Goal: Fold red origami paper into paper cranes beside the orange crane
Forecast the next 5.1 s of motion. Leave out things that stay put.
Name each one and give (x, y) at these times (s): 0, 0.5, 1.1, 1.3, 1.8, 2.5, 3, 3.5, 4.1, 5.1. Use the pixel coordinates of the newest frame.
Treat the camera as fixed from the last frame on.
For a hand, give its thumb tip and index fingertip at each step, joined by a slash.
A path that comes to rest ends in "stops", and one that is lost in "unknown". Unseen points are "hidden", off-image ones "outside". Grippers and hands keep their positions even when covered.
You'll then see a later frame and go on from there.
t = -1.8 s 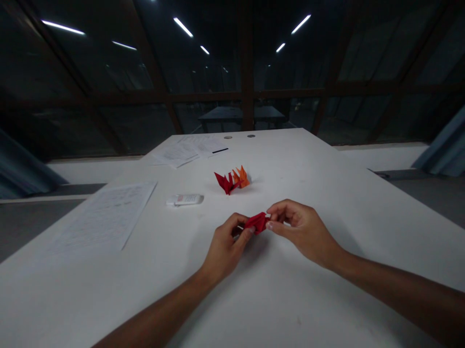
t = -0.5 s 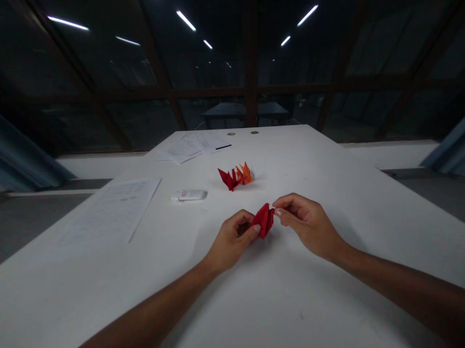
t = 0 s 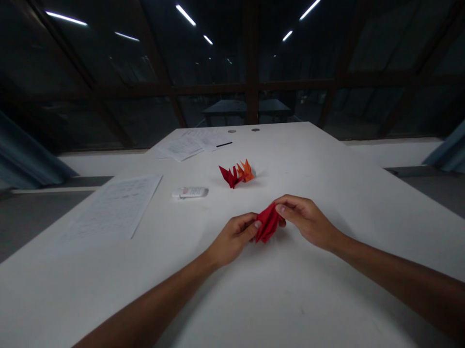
red paper crane: (268, 222) (261, 227) (259, 220) (256, 219) (263, 223) (261, 236) (261, 245) (264, 237) stops
left hand: (263, 224)/(266, 233) (257, 218)/(257, 218) (250, 211)/(247, 213) (255, 217)/(252, 213) (262, 225)/(253, 210) (264, 228)/(260, 228) (267, 235)/(263, 236) (266, 228)/(264, 229) (265, 225)/(262, 217) (264, 225)/(259, 225)
right hand: (275, 208)/(270, 213) (271, 213)/(269, 218) (273, 209)/(270, 204) (265, 229)/(261, 209) (267, 226)/(264, 213) (268, 222)/(263, 218) (267, 223)/(268, 224) (266, 226)/(263, 222) (263, 238)/(259, 221) (267, 228)/(265, 222)

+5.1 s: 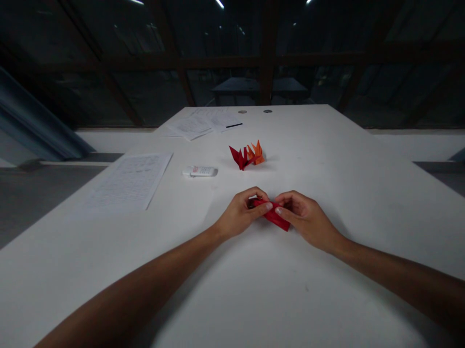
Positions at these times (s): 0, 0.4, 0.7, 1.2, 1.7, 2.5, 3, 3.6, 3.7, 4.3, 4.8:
red paper crane: (274, 216) (272, 210) (274, 206) (276, 202) (273, 205) (270, 203) (269, 210) (273, 201) (273, 201) (276, 196) (279, 199)
left hand: (274, 205)/(268, 205) (271, 202)/(265, 200) (273, 203)/(264, 201) (267, 199)/(267, 199) (267, 199)/(259, 187) (263, 207)/(266, 198) (270, 215)/(274, 211) (277, 211)/(266, 185) (277, 210)/(265, 185) (277, 210)/(267, 193) (277, 214)/(271, 208)
right hand: (277, 209)/(275, 203) (275, 207)/(278, 208) (279, 203)/(281, 204) (281, 201)/(276, 196) (280, 204)/(279, 198) (284, 207)/(278, 204) (284, 214)/(273, 214) (278, 205)/(279, 195) (278, 205)/(280, 195) (281, 202)/(284, 198) (279, 204)/(283, 199)

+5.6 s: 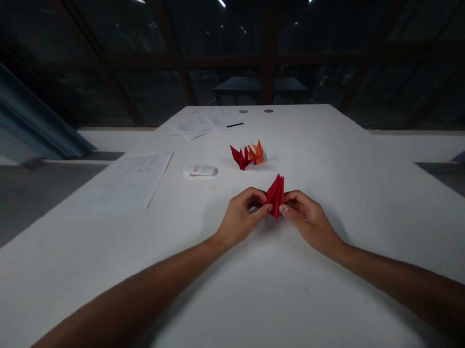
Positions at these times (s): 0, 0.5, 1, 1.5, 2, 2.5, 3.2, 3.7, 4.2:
red paper crane: (276, 197) (274, 200) (278, 208) (277, 207) (277, 206) (279, 208) (277, 203) (267, 196) (263, 186)
left hand: (274, 208)/(267, 205) (272, 204)/(264, 189) (276, 211)/(274, 196) (275, 209)/(271, 195) (275, 209)/(270, 196) (275, 212)/(275, 200) (275, 209)/(272, 202) (254, 187)/(253, 189) (241, 181)/(238, 184)
right hand: (280, 208)/(280, 204) (281, 207)/(283, 198) (290, 199)/(284, 188) (289, 198)/(285, 198) (288, 199)/(288, 198) (291, 190)/(286, 185) (285, 199)/(282, 197) (290, 191)/(293, 186) (294, 186)/(297, 183)

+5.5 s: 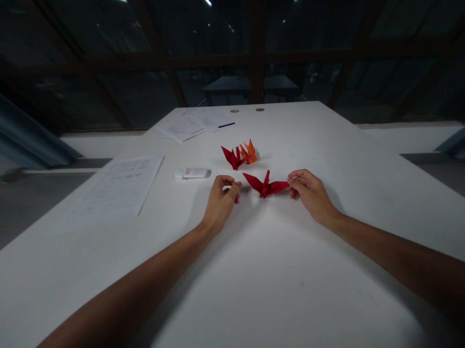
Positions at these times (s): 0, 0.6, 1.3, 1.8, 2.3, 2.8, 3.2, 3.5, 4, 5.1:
red paper crane: (265, 188) (264, 187) (265, 188) (277, 190) (276, 216) (261, 193) (260, 191) (267, 200) (270, 201) (287, 176)
left hand: (240, 184)/(235, 182) (242, 184)/(236, 183) (246, 190)/(237, 170) (256, 205)/(255, 182) (267, 217)/(271, 203) (259, 197)/(256, 199) (257, 195)/(257, 194) (263, 202)/(264, 200) (264, 202)/(264, 202) (260, 204)/(258, 193)
right hand: (288, 180)/(289, 178) (291, 177)/(290, 178) (290, 176)/(290, 176) (291, 182)/(291, 174) (281, 202)/(276, 184) (280, 191)/(277, 182) (276, 197)/(274, 192) (273, 206)/(269, 198) (274, 206)/(270, 204) (289, 182)/(288, 178)

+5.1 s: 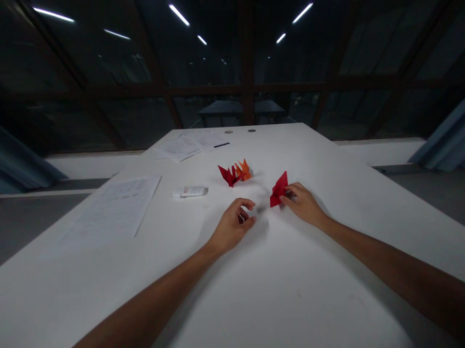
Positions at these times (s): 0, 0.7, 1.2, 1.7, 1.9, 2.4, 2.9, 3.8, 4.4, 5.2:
right hand: (281, 197)/(280, 193) (284, 194)/(283, 187) (285, 191)/(286, 186) (285, 192)/(285, 187) (284, 193)/(284, 191) (286, 189)/(286, 185) stops

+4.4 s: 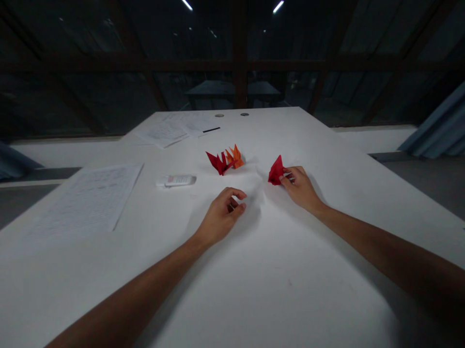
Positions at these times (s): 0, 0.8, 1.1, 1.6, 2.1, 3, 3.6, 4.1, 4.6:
red paper crane: (219, 164) (219, 164) (219, 164) (219, 164) (219, 164) (239, 206) (220, 203) (223, 210) (219, 206)
left hand: (246, 205)/(245, 199) (246, 205)/(244, 199) (246, 205)/(244, 199) (246, 205)/(244, 199) (240, 201)/(239, 196) (234, 202)/(231, 202) (222, 209)/(220, 200) (220, 209)/(225, 212) (217, 204)/(221, 207)
right hand: (282, 176)/(280, 173) (282, 176)/(281, 173) (282, 175)/(282, 172) (284, 175)/(285, 168) (292, 173)/(297, 166) (261, 214)/(256, 206) (221, 209)/(225, 205) (235, 198)/(232, 192) (233, 198)/(232, 199)

